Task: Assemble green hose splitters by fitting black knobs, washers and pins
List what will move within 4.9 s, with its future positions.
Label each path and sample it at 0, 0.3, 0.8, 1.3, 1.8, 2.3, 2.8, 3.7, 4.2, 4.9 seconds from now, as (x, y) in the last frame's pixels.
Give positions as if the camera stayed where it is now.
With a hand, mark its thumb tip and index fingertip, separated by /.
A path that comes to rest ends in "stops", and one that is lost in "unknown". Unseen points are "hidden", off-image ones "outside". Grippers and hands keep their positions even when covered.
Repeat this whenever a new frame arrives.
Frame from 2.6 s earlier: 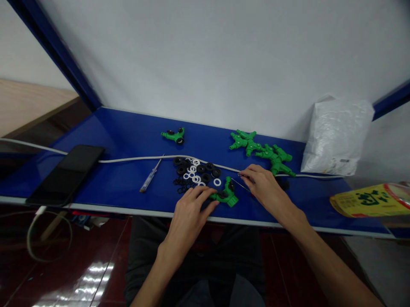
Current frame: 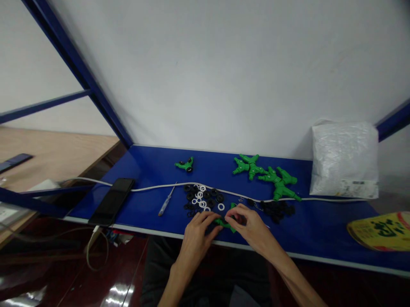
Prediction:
screwdriver with red and clear handle: (253, 217) (253, 217) (253, 217) (256, 215) (263, 214) (247, 219) (245, 217) hidden hidden hidden
left hand: (220, 227)/(222, 218) (221, 228)/(222, 218) (221, 221)/(222, 210) (229, 215)/(225, 214) (230, 219)/(229, 217) (227, 220)/(229, 217) (227, 219)/(229, 217) (225, 219)/(227, 218) (225, 220)/(224, 227) (224, 220)/(226, 222)
right hand: (226, 216)/(225, 221) (226, 219)/(225, 222) (226, 221)/(223, 216) (262, 220)/(259, 216) (268, 219)/(260, 212) (248, 221)/(240, 217) (247, 221)/(237, 217) (226, 213)/(222, 212) (224, 215)/(216, 209) (225, 212)/(227, 214)

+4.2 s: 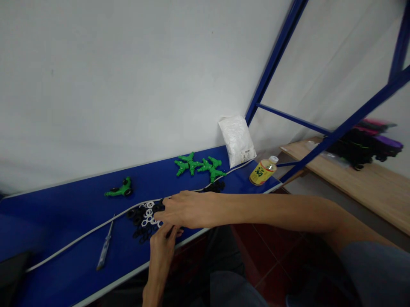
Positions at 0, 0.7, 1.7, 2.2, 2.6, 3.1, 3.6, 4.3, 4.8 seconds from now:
left hand: (180, 223)/(182, 230) (180, 223)/(182, 225) (181, 222)/(187, 221) (183, 223)/(185, 217) stops
right hand: (172, 221)/(164, 221) (175, 218)/(177, 218) (187, 217)/(168, 217) (191, 215)/(176, 215) (192, 214)/(180, 213) (186, 211)/(175, 212) (186, 214)/(172, 215) (187, 211)/(180, 212) (185, 210)/(183, 211)

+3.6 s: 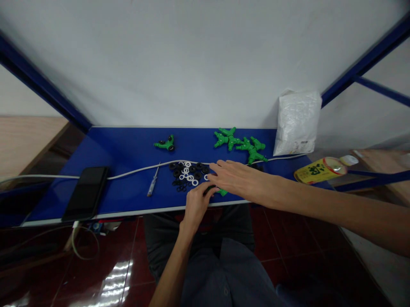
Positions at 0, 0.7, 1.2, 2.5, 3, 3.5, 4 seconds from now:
left hand: (215, 188)/(217, 185) (216, 189)/(218, 185) (218, 190)/(219, 184) (219, 191)/(222, 187) (217, 189)/(221, 186) (217, 191)/(221, 185) (186, 191)/(187, 189)
right hand: (223, 181)/(210, 177) (223, 179)/(217, 178) (221, 178)/(220, 178) (253, 187)/(249, 187) (251, 187)/(248, 186) (249, 183)/(246, 178) (235, 196)/(231, 191)

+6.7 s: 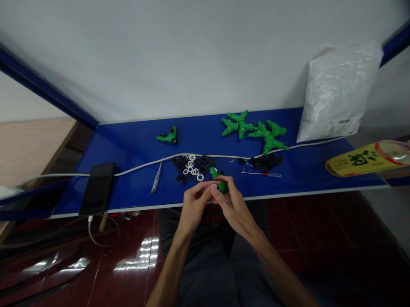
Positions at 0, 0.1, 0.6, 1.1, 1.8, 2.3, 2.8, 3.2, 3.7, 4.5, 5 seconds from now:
green Y-shaped hose splitter: (219, 182) (218, 181) (214, 185) (213, 187) (212, 190) (210, 191) (206, 188) (206, 182) (207, 185) (211, 184) (214, 182)
left hand: (216, 186)/(218, 185) (215, 186)/(218, 185) (212, 193)/(216, 190) (210, 197)/(215, 194) (210, 198)/(215, 195) (208, 203)/(214, 198) (206, 198)/(210, 194) (208, 191)/(212, 189) (208, 195)/(213, 193) (214, 196)/(220, 191) (214, 188)/(222, 187)
right hand: (213, 189)/(214, 180) (213, 189)/(213, 181) (213, 197)/(210, 182) (215, 198)/(207, 184) (209, 203)/(208, 186) (208, 203)/(207, 182) (210, 198)/(205, 177) (203, 196)/(204, 174) (207, 199)/(206, 174) (216, 196)/(208, 180) (219, 189)/(210, 187)

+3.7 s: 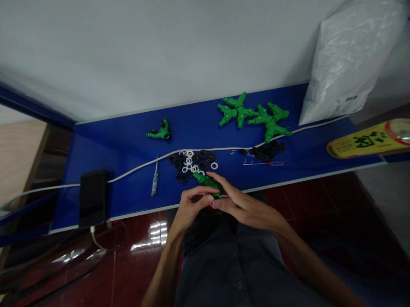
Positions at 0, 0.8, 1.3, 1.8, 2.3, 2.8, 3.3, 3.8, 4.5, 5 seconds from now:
green Y-shaped hose splitter: (210, 183) (214, 184) (217, 181) (217, 177) (226, 182) (226, 184) (222, 187) (226, 188) (226, 186) (223, 184)
left hand: (213, 197)/(216, 192) (219, 198)/(225, 190) (219, 190)/(226, 185) (225, 187)/(226, 180) (194, 184)/(194, 176) (184, 185)/(182, 185) (216, 174)/(213, 173) (221, 177)/(222, 175) (221, 175)/(223, 180) (220, 176)/(222, 180)
right hand: (213, 203)/(208, 173) (221, 200)/(211, 180) (225, 191)/(213, 187) (226, 180)/(213, 179) (238, 176)/(226, 181) (234, 196)/(228, 164) (222, 184)/(218, 173) (222, 179)/(216, 176) (222, 178)/(216, 179) (224, 178)/(221, 182)

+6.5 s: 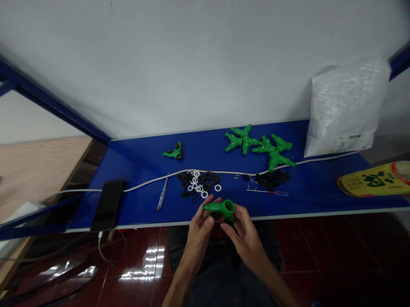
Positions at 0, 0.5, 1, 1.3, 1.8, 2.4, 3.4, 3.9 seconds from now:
green Y-shaped hose splitter: (222, 210) (197, 211) (194, 209) (198, 212) (198, 215) (201, 212) (196, 211) (196, 206)
white washer: (218, 188) (218, 188) (217, 196) (207, 208) (207, 208) (207, 208) (200, 208) (200, 204)
left hand: (213, 215)/(213, 197) (192, 206)/(195, 197) (190, 203)/(196, 198) (193, 205)/(199, 202) (197, 206)/(201, 203) (199, 207)/(200, 208) (193, 205)/(197, 197) (192, 201)/(197, 194)
right hand: (223, 223)/(225, 205) (220, 193)/(222, 189) (216, 195)/(218, 196) (214, 211)/(206, 210) (208, 225)/(197, 215) (213, 228)/(202, 218) (215, 184)/(214, 175) (216, 198)/(217, 186)

